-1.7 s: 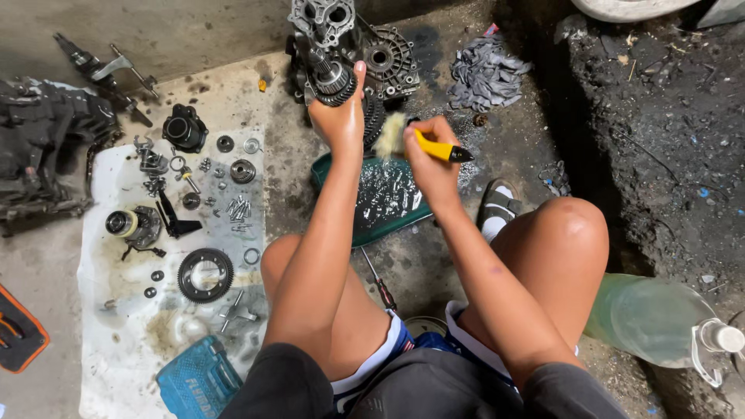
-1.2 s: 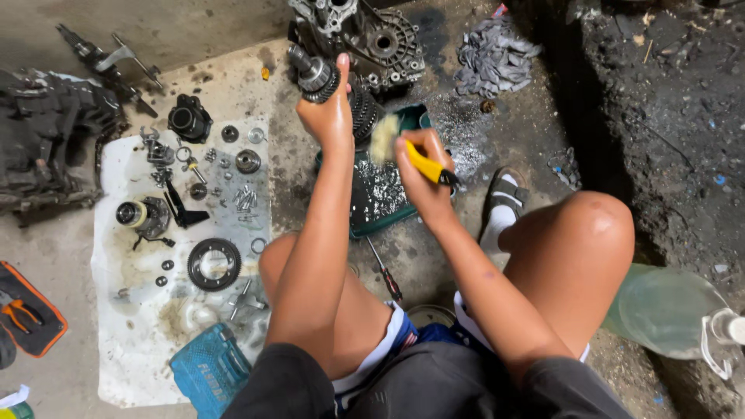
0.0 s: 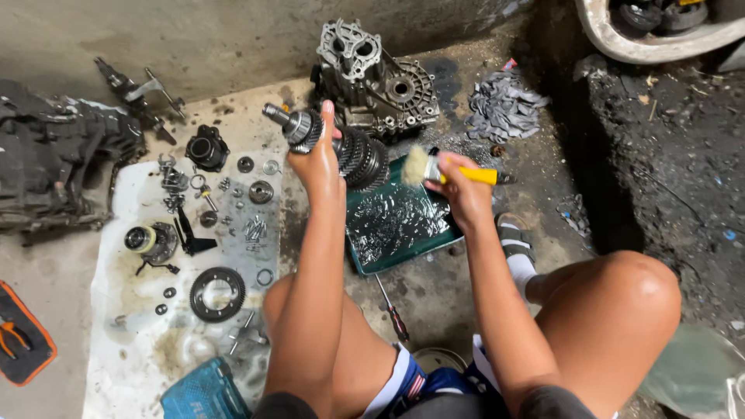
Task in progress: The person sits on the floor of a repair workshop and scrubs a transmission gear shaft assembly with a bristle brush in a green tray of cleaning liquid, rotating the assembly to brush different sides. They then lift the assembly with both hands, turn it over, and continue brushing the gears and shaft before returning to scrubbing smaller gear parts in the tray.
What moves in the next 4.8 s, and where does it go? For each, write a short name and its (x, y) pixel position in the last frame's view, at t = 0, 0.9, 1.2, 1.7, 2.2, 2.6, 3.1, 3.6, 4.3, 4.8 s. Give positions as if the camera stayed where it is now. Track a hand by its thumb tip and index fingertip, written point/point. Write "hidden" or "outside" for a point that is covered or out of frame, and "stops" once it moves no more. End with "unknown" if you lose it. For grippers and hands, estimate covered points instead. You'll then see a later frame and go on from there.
transmission gear shaft assembly: (338, 145) (342, 137) (346, 139) (358, 145) (338, 155) (333, 150) (347, 140) (350, 137) (355, 142) (395, 195)
yellow-handled bristle brush: (456, 173) (439, 175) (416, 174) (419, 188) (419, 235) (424, 187) (441, 185) (433, 185) (406, 183) hidden
left hand: (327, 108)/(325, 119) (333, 96)/(330, 110) (340, 99)/(336, 111) (352, 103)/(349, 116) (329, 116)/(327, 128) (323, 108)/(321, 127) (339, 101)/(333, 111) (339, 95)/(338, 109) (361, 106)/(356, 116) (419, 180)/(405, 177)
right hand: (445, 164)/(441, 158) (427, 168)/(426, 160) (409, 154)/(390, 154) (407, 184)/(395, 169) (405, 248)/(407, 228) (429, 179)/(429, 179) (438, 175)/(439, 175) (429, 177)/(429, 179) (418, 171)/(403, 166) (409, 182)/(393, 183)

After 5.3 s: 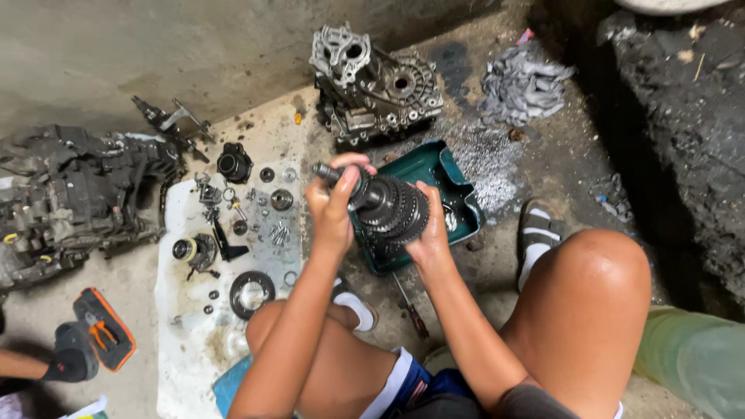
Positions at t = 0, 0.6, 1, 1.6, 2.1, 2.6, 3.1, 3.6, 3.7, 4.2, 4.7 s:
transmission gear shaft assembly: (382, 203) (389, 208) (385, 202) (363, 191) (354, 208) (340, 223) (335, 225) (355, 210) (361, 205) (363, 190) (360, 191)
yellow-handled bristle brush: hidden hidden (445, 203) (462, 182) (434, 215) (423, 249) (419, 247) (463, 181) (464, 171) (435, 184) (429, 209)
left hand: (354, 165)/(362, 155) (373, 182)/(379, 184) (367, 171)/(370, 174) (350, 157)/(352, 159) (338, 184)/(339, 182) (320, 213)/(320, 208) (316, 221)/(317, 211) (331, 191)/(332, 187) (337, 182)/(338, 180) (343, 167)/(343, 169) (332, 164)/(333, 167)
right hand: (423, 183)/(409, 186) (430, 183)/(406, 183) (421, 195)/(410, 185) (449, 168)/(438, 161) (423, 212)/(430, 195) (420, 249)/(421, 240) (414, 250)/(417, 239) (452, 178)/(449, 171) (451, 168)/(448, 160) (426, 179)/(424, 172) (414, 201)/(412, 193)

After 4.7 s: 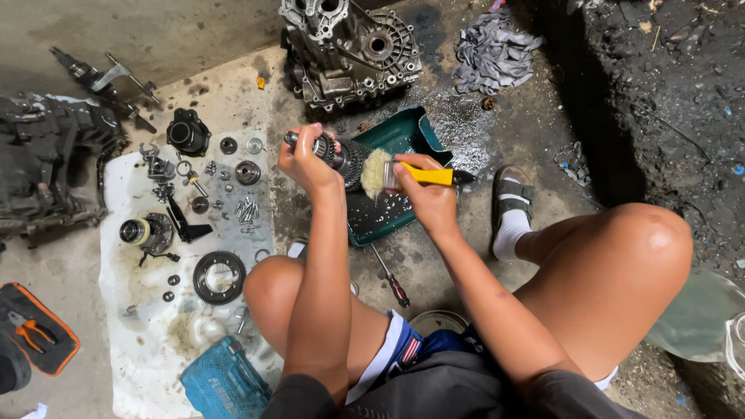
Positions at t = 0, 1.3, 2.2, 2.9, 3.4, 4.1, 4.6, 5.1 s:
transmission gear shaft assembly: (342, 158) (335, 160) (338, 167) (353, 179) (382, 187) (358, 185) (336, 182) (324, 197)
yellow-handled bristle brush: (413, 176) (409, 198) (416, 181) (408, 186) (415, 180) (408, 176) (391, 193) (380, 216)
left hand: (311, 128)/(313, 132) (289, 136)/(293, 140) (299, 148)/(306, 140) (327, 155)/(331, 146) (384, 159)/(387, 158) (323, 145)/(328, 144) (334, 165)/(330, 161) (311, 192)/(307, 183)
right hand: (399, 168)/(395, 160) (396, 188)/(398, 176) (406, 170)/(412, 165) (394, 165)/(371, 178) (396, 166)/(386, 167) (415, 175)/(406, 160) (386, 196)/(387, 184) (375, 218)/(377, 207)

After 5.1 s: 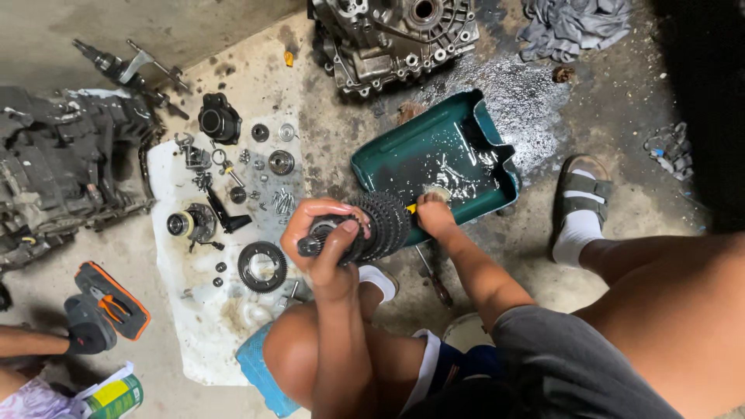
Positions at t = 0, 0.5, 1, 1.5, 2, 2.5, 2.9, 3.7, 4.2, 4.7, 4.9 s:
transmission gear shaft assembly: (361, 229) (369, 221) (369, 177) (382, 167) (381, 161) (381, 156) (391, 164) (386, 161) (392, 165) (436, 193) (439, 200)
yellow-handled bristle brush: (421, 203) (495, 141) (477, 182) (478, 187) (485, 178) (460, 197) (486, 160) (491, 198) (463, 177) stops
left hand: (346, 225)/(341, 213) (332, 205)/(333, 191) (331, 156)/(326, 148) (343, 144)/(339, 138) (342, 138)/(339, 133) (340, 136)/(338, 129) (350, 141)/(349, 134) (337, 138)/(341, 141) (346, 154)/(348, 145) (444, 184)/(443, 174) (456, 183)/(451, 174)
right hand: (416, 205)/(419, 193) (485, 133)/(482, 129) (466, 178)/(467, 157) (468, 178)/(470, 159) (477, 166)/(473, 150) (452, 188)/(449, 173) (484, 146)/(473, 133) (496, 191)/(486, 181) (470, 165)/(453, 159) (452, 175)/(438, 173) (449, 179)/(439, 178)

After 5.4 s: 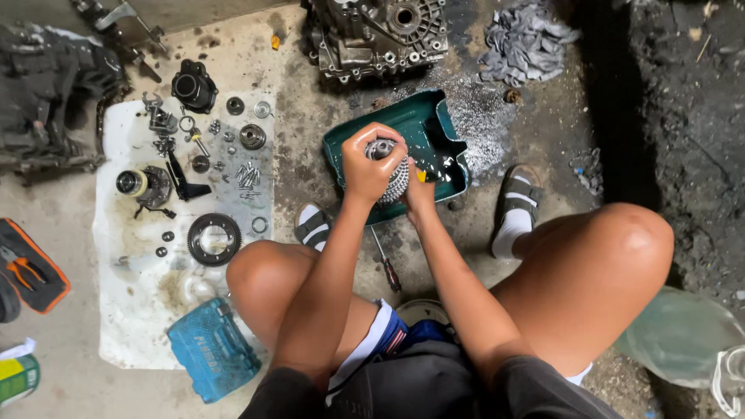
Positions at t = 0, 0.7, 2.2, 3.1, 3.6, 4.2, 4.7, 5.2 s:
transmission gear shaft assembly: (387, 166) (370, 166) (463, 62) (442, 34) (496, 25) (488, 30) (439, 28) (406, 12)
yellow-handled bristle brush: (421, 176) (425, 172) (429, 160) hidden hidden hidden hidden hidden
left hand: (400, 146)/(395, 145) (379, 134)/(376, 134) outside (371, 66)/(401, 44) (377, 82)/(424, 60) (473, 123)/(459, 88) (453, 118)/(439, 83) (436, 105)/(430, 94)
right hand: (407, 154)/(401, 159) (396, 133)/(426, 145) (440, 111)/(452, 48) (415, 117)/(427, 28) (521, 49)/(470, 11) (459, 94)/(466, 33) (453, 81)/outside (409, 56)/outside

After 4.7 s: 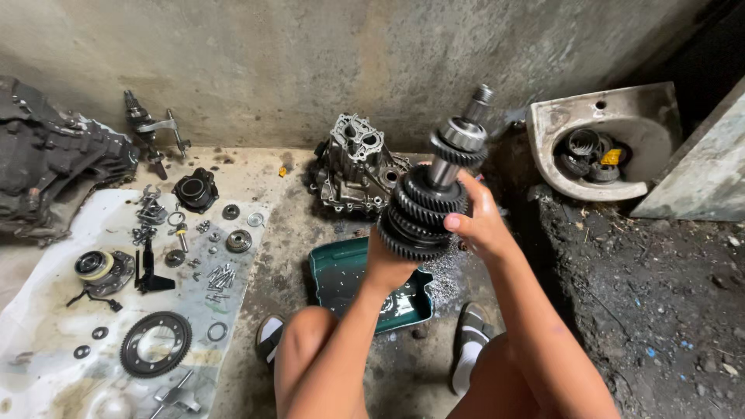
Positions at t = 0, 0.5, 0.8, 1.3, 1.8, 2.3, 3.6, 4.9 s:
transmission gear shaft assembly: (435, 189) (413, 175) (413, 178) (404, 175) (401, 179) (402, 177) (431, 178) (412, 177)
left hand: (438, 248)/(429, 223) (424, 237)/(420, 229) (425, 236)/(419, 221) (418, 231)/(407, 213) (423, 240)/(416, 228) (422, 238)/(417, 232) (435, 240)/(424, 223) (428, 245)/(418, 233)
right hand: (449, 221)/(431, 172) (418, 200)/(411, 160) (429, 199)/(407, 159) (422, 179)/(396, 158) (418, 187)/(396, 162) (424, 191)/(396, 159) (429, 219)/(424, 186) (418, 219)/(406, 184)

